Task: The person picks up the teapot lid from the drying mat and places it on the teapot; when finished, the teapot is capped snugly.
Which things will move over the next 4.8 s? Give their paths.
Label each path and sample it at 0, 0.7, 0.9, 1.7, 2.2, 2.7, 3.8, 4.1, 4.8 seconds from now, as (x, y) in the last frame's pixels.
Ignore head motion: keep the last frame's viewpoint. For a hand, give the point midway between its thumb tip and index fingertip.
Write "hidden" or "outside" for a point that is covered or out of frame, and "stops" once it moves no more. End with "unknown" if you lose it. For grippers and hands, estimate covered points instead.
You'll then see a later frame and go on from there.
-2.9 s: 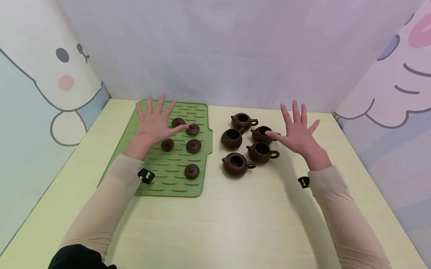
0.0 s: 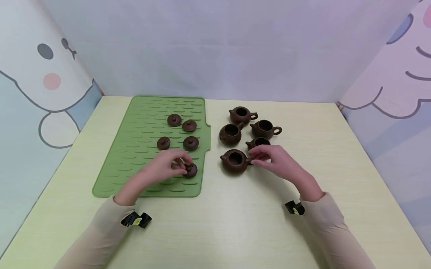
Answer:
brown clay teapot lid: (191, 170) (191, 171) (190, 171) (195, 165) (205, 161) (215, 160) (230, 159) stops
left hand: (187, 170) (187, 171) (187, 172) (192, 165) (203, 161) (214, 159) (228, 159) stops
right hand: (251, 160) (244, 163) stops

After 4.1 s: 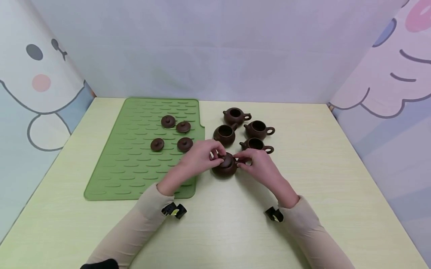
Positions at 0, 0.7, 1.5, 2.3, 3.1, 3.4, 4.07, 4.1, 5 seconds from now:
left hand: (224, 159) (225, 160) (225, 160) (219, 155) (203, 148) (196, 146) (176, 141) (175, 141) (162, 141)
right hand: (236, 163) (237, 162) (237, 162) (241, 156) (271, 145) (276, 145) (276, 146) stops

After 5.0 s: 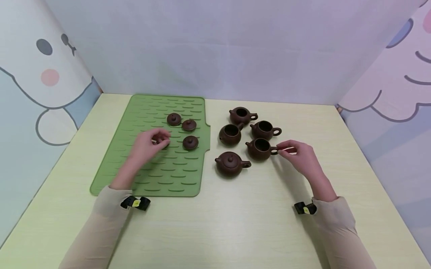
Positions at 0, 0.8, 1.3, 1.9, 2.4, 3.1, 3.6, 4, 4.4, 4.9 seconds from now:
brown clay teapot lid: (191, 143) (191, 143) (191, 143) (191, 143) (191, 143) (196, 137) (213, 134) (228, 132) (243, 134) (261, 141)
left hand: (167, 139) (163, 139) (180, 141) (188, 141) (189, 140) (194, 135) (211, 131) (227, 129) (243, 130) (262, 137)

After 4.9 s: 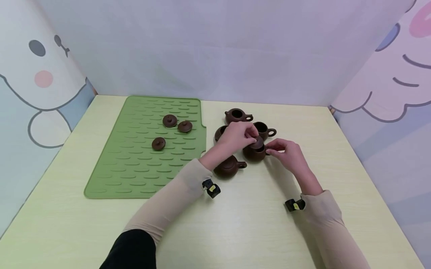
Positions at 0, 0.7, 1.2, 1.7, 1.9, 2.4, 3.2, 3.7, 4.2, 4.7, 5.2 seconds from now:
left hand: (258, 138) (262, 141) (261, 142) (261, 142) (259, 137) (241, 126) (202, 124) (179, 125) (163, 128) (155, 133) (152, 137)
right hand: (268, 149) (269, 149) (268, 149) (269, 149) (268, 149) (268, 149) (273, 141) (271, 134) (265, 129) (256, 125) (247, 123)

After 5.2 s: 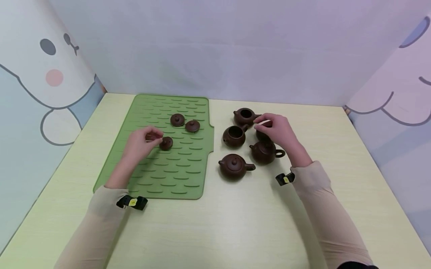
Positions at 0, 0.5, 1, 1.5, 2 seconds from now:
left hand: (159, 137) (162, 136) (176, 126) (191, 121) (191, 120)
right hand: (256, 124) (248, 126) (244, 129) (244, 132) (243, 134)

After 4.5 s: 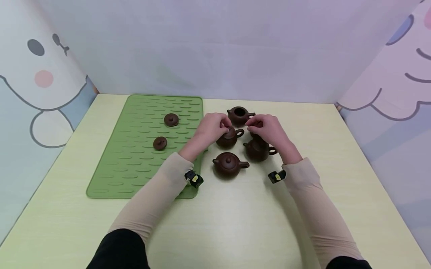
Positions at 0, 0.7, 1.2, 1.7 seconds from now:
left hand: (230, 128) (229, 126) (220, 118) (210, 112)
right hand: (249, 126) (265, 123) (273, 122) (277, 124)

